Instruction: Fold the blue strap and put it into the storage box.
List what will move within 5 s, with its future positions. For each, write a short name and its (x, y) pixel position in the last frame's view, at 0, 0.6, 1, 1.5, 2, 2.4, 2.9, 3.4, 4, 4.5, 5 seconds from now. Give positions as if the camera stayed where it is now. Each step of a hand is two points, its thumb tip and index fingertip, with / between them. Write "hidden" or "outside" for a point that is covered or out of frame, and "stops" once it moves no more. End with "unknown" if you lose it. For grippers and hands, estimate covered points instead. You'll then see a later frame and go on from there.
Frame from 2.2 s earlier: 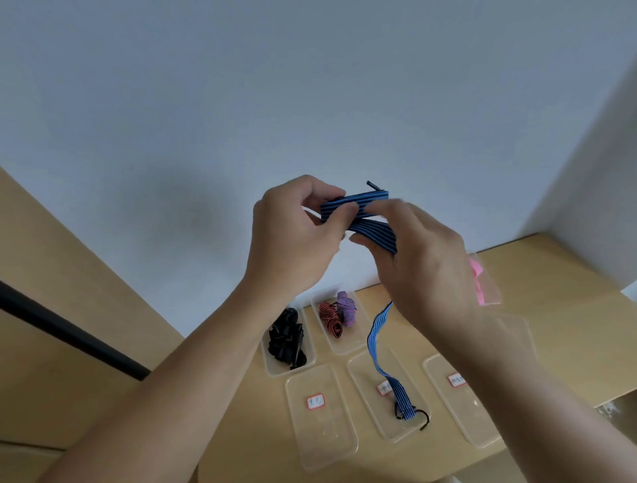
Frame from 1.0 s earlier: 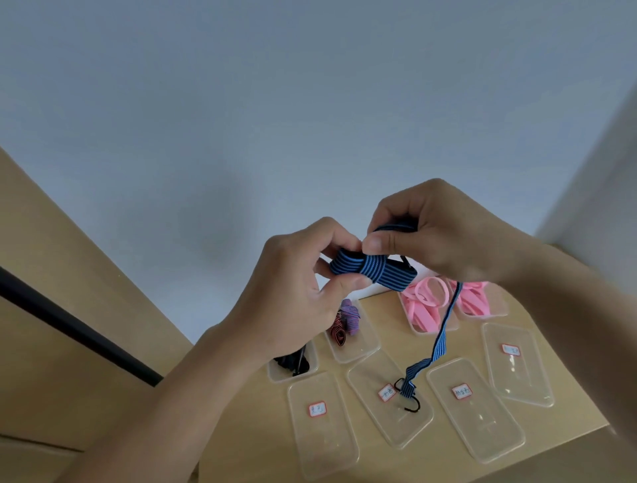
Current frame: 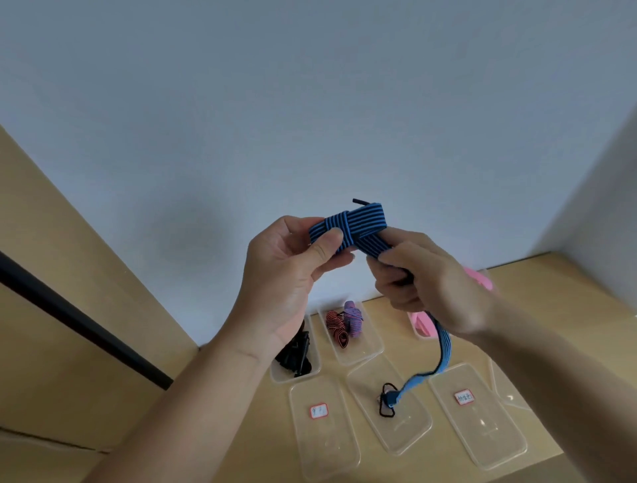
blue striped strap with black hooks: (347, 227) (366, 244) (350, 241) (361, 234) (359, 241) (357, 232) (374, 228) (374, 210) (349, 225) (320, 194) (315, 196)
left hand: (337, 235)/(330, 228) (337, 246)/(341, 246) (355, 249)/(351, 229) (339, 239)/(336, 216) (364, 255)/(359, 224) (350, 245)/(345, 226) (357, 254)/(345, 223) (341, 233)/(333, 214) (349, 243)/(362, 206) (335, 207)/(315, 190) (307, 195)/(311, 195)
right hand: (374, 254)/(389, 267) (374, 220)/(363, 253) (374, 219)/(392, 270) (389, 206)/(359, 255) (377, 211)/(397, 256) (390, 212)/(382, 283) (371, 204)/(364, 248) (348, 198)/(354, 253) (314, 248)/(320, 273) (342, 223)/(331, 244) (332, 203)/(325, 203)

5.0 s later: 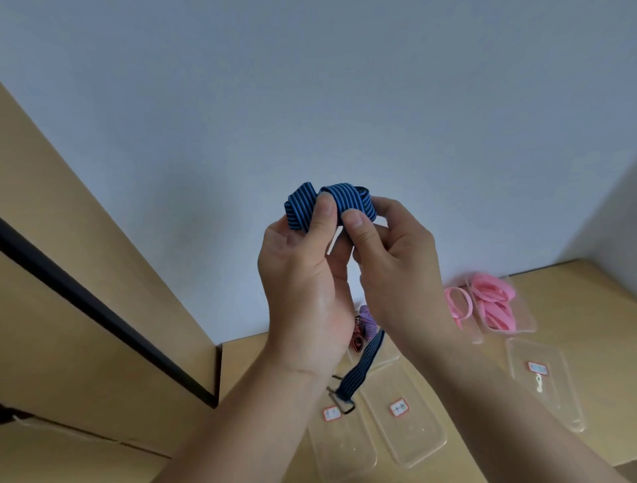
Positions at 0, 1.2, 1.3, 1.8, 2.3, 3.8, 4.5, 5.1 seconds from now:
blue striped strap with black hooks: (334, 202) (360, 234) (350, 244) (350, 264) (344, 259) (346, 268) (329, 253) (353, 246)
left hand: (327, 201)/(330, 200) (363, 189)/(361, 230) (347, 189)/(354, 230) (336, 186)/(354, 231) (349, 199)/(342, 226) (312, 218)/(365, 256) (316, 196)/(326, 243) (381, 232)/(348, 259)
right hand: (351, 209)/(344, 209) (353, 234)/(344, 229) (350, 233)/(336, 231) (348, 245)/(347, 255) (351, 248)/(344, 252) (380, 242)/(411, 261) (353, 279)/(344, 269) (366, 252)/(377, 283)

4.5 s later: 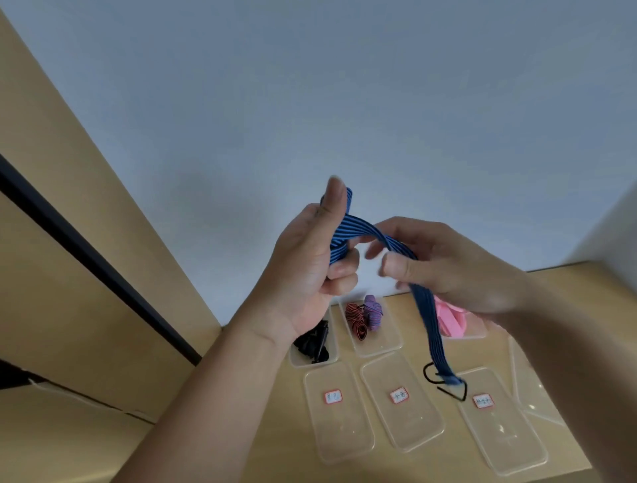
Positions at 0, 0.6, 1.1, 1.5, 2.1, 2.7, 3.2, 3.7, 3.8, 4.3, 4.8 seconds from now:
blue striped strap with black hooks: (344, 231) (369, 225) (420, 300) (405, 298) (375, 263) (372, 240) (372, 240) (366, 237) (365, 237) (351, 246) (364, 236)
left hand: (336, 173)/(342, 222) (399, 211)/(364, 237) (478, 340)/(400, 284) (441, 320)/(396, 291) (402, 281)/(391, 269) (385, 258)/(398, 245) (387, 210)/(384, 237) (362, 206)/(386, 226) (355, 206)/(381, 223) (376, 202)/(360, 232) (366, 201)/(372, 218)
right hand: (368, 257)/(358, 249) (380, 234)/(390, 264) (405, 257)/(399, 250) (383, 240)/(390, 230) (400, 253)/(378, 248) (427, 255)/(412, 250) (390, 253)/(385, 269) (370, 244)/(358, 247) (366, 245)/(356, 246) (364, 243)/(368, 245) (357, 236)/(355, 221)

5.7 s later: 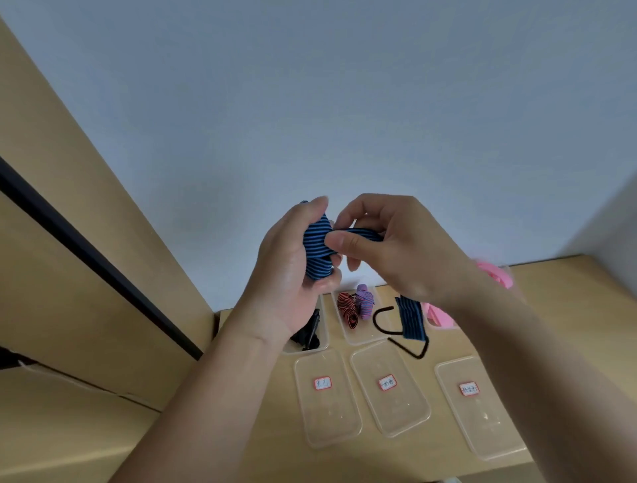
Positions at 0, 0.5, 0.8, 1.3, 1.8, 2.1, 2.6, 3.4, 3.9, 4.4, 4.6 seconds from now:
blue striped strap with black hooks: (317, 244) (327, 238) (309, 219) (309, 230) (308, 242) (309, 257) (329, 241) (285, 245) (313, 267) (320, 261) (319, 263)
left hand: (333, 207)/(325, 229) (321, 196)/(343, 217) (339, 196)/(335, 225) (305, 185)/(332, 208) (335, 207)/(322, 229) (283, 186)/(332, 252) (343, 199)/(337, 231) (302, 182)/(306, 218) (333, 234)/(327, 254) (347, 217)/(341, 271) (337, 236)/(333, 261)
right hand: (330, 238)/(341, 242) (321, 241)/(326, 223) (315, 236)/(331, 221) (327, 227)/(335, 227) (321, 234)/(317, 206) (311, 265)/(298, 229) (309, 248)/(328, 231) (323, 292)/(331, 216) (319, 269)/(318, 230) (321, 266)/(337, 279) (332, 268)/(354, 290)

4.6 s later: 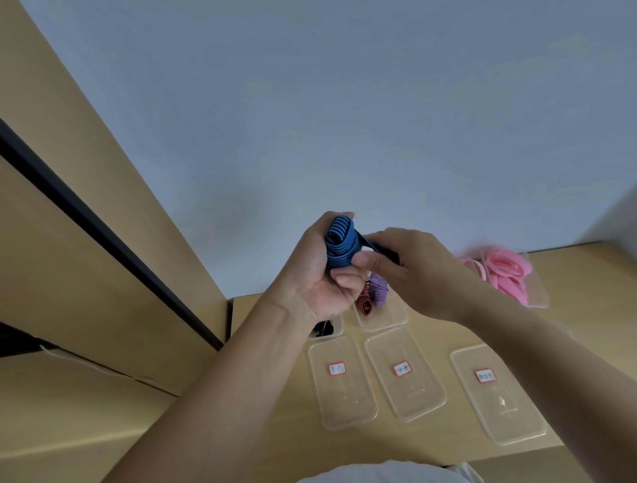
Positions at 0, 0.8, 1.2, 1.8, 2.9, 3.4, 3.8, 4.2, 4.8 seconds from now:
blue striped strap with black hooks: (341, 246) (328, 234) (326, 231) (321, 219) (340, 210) (341, 201) (362, 201) (376, 198) (417, 213)
left hand: (360, 218)/(356, 244) (336, 214)/(349, 229) (336, 213)/(348, 227) (326, 202)/(336, 214) (343, 219)/(324, 191) (344, 206)/(333, 190) (361, 206)/(365, 195) (381, 206)/(371, 178) (382, 228)/(401, 190)
right hand: (355, 250)/(378, 274) (380, 250)/(376, 247) (393, 240)/(386, 239) (397, 247)/(386, 255) (397, 257)/(384, 255) (421, 269)/(398, 241) (413, 260)/(392, 241) (415, 238)/(400, 239) (445, 200)/(447, 247)

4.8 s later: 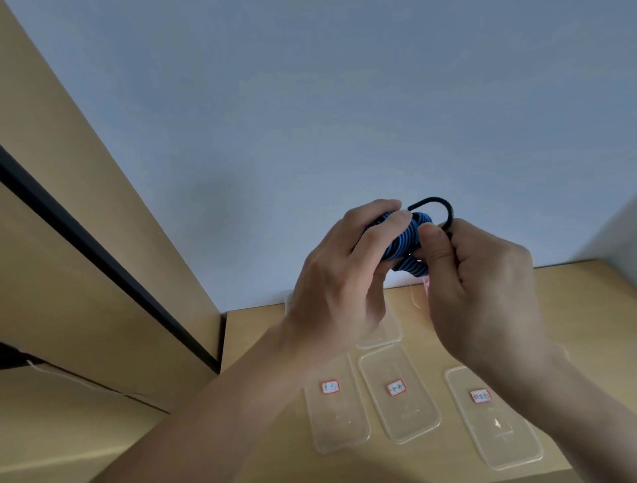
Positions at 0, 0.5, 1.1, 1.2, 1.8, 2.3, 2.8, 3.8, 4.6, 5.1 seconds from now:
blue striped strap with black hooks: (406, 237) (380, 239) (377, 241) (376, 238) (385, 251) (383, 246) (375, 309) (370, 328) (372, 334) (372, 334)
left hand: (372, 250)/(390, 214) (353, 261)/(393, 215) (359, 261)/(395, 223) (359, 255)/(393, 220) (380, 261)/(393, 224) (377, 251)/(368, 210) (377, 287)/(383, 300) (364, 335)/(360, 333) (364, 339)/(357, 341) (373, 334)/(359, 336)
right hand: (432, 227)/(435, 272) (425, 245)/(419, 263) (436, 293)/(422, 271) (453, 295)/(418, 278) (415, 227)/(383, 259) (403, 236)/(376, 247) (374, 332)/(369, 281) (398, 330)/(370, 315) (387, 322)/(375, 328) (387, 323)/(379, 330)

